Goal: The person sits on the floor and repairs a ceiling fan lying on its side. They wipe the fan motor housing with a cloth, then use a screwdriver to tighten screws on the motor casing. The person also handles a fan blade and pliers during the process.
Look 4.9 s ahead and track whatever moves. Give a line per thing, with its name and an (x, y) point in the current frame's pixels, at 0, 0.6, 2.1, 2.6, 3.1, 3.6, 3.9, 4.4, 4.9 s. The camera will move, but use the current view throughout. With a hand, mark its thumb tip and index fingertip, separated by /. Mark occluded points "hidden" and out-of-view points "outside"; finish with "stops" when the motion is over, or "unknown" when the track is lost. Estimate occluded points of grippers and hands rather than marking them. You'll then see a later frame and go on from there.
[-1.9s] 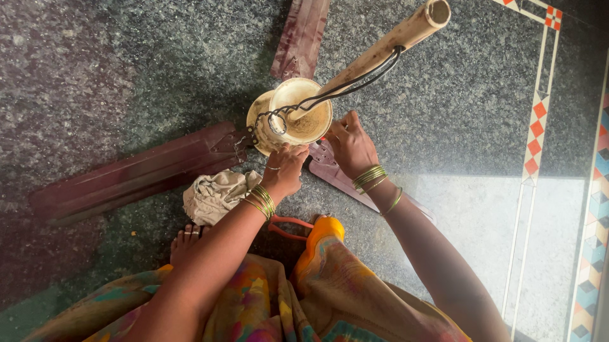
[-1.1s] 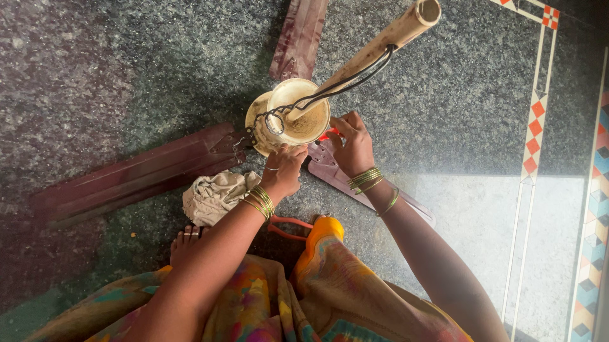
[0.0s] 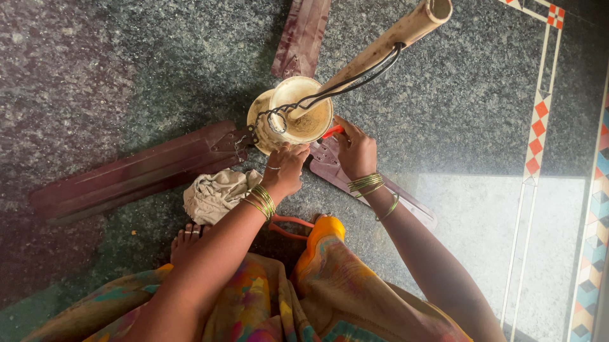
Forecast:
right hand: (338, 134)/(337, 115) (336, 134)/(337, 115) (337, 136)/(339, 116) (333, 135)/(331, 122) (328, 134)/(330, 126) (329, 131)/(331, 120) (331, 133)/(331, 124) (329, 135)/(329, 129) (332, 134)/(331, 124)

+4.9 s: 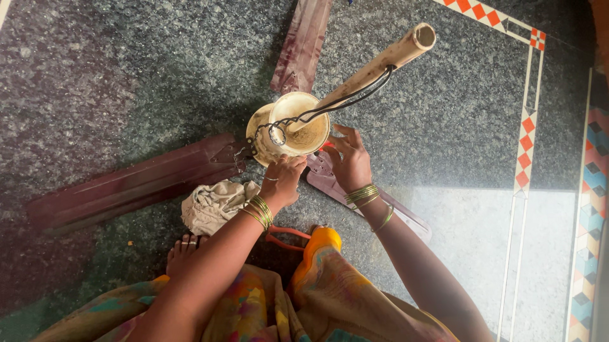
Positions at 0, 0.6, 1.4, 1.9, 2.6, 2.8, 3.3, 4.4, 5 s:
red-handled screwdriver: (325, 146) (326, 145) (325, 149) (325, 152) (323, 147) (322, 148) (322, 151) (329, 161) (335, 159)
left hand: (289, 186)/(304, 160) (289, 185)/(304, 160) (290, 185)/(304, 160) (320, 159)/(319, 140) (301, 172)/(297, 160) (295, 174)/(289, 164) (294, 177)/(291, 167) (326, 157)/(333, 156) (325, 155)/(331, 155)
right hand: (330, 148)/(328, 137) (331, 142)/(331, 119) (331, 148)/(330, 117) (320, 152)/(319, 117) (332, 149)/(327, 138) (336, 149)/(324, 136) (333, 152)/(325, 142) (331, 153)/(332, 143) (325, 155)/(332, 152)

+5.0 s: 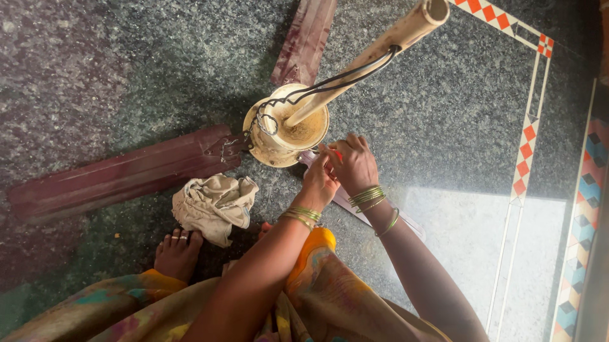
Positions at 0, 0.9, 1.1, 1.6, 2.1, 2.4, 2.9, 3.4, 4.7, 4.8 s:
red-handled screwdriver: (336, 156) (332, 155) (336, 158) (329, 155) (337, 160) (294, 186) (305, 183) stops
left hand: (325, 151)/(332, 152) (324, 148)/(327, 151) (329, 157)/(329, 155) (322, 155)/(325, 155) (329, 161)/(333, 161) (305, 180)/(303, 180) (313, 176)/(311, 186) stops
right hand: (326, 152)/(334, 149) (332, 157)/(327, 147) (331, 153)/(336, 144) (330, 158)/(331, 152) (340, 158)/(341, 157) (318, 151)/(320, 152) (306, 155)/(313, 151) (305, 155)/(312, 151) (302, 152)/(312, 145) (300, 152)/(311, 142)

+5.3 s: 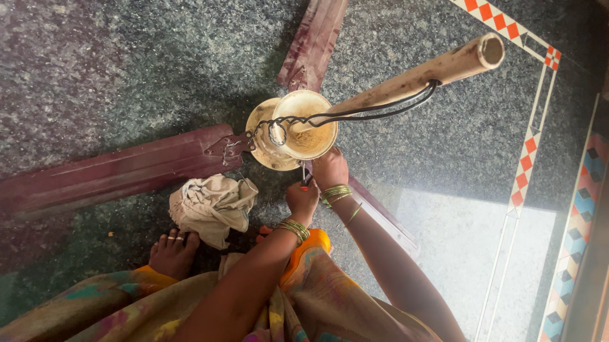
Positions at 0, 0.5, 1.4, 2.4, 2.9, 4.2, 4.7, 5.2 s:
red-handled screwdriver: (304, 185) (304, 186) (303, 188) (265, 213) (317, 203) (318, 176) (316, 174) (307, 170)
left hand: (314, 180)/(316, 189) (316, 180)/(314, 190) (317, 178)/(314, 191) (253, 195)/(260, 194) (266, 195)/(278, 195) (309, 187)/(313, 198) stops
right hand: (316, 157)/(319, 156) (306, 159)/(308, 148) (354, 153)/(356, 155) (291, 205)/(292, 199) (317, 209)/(319, 200) (319, 184)/(319, 171) (316, 181)/(317, 168) (308, 174)/(311, 166)

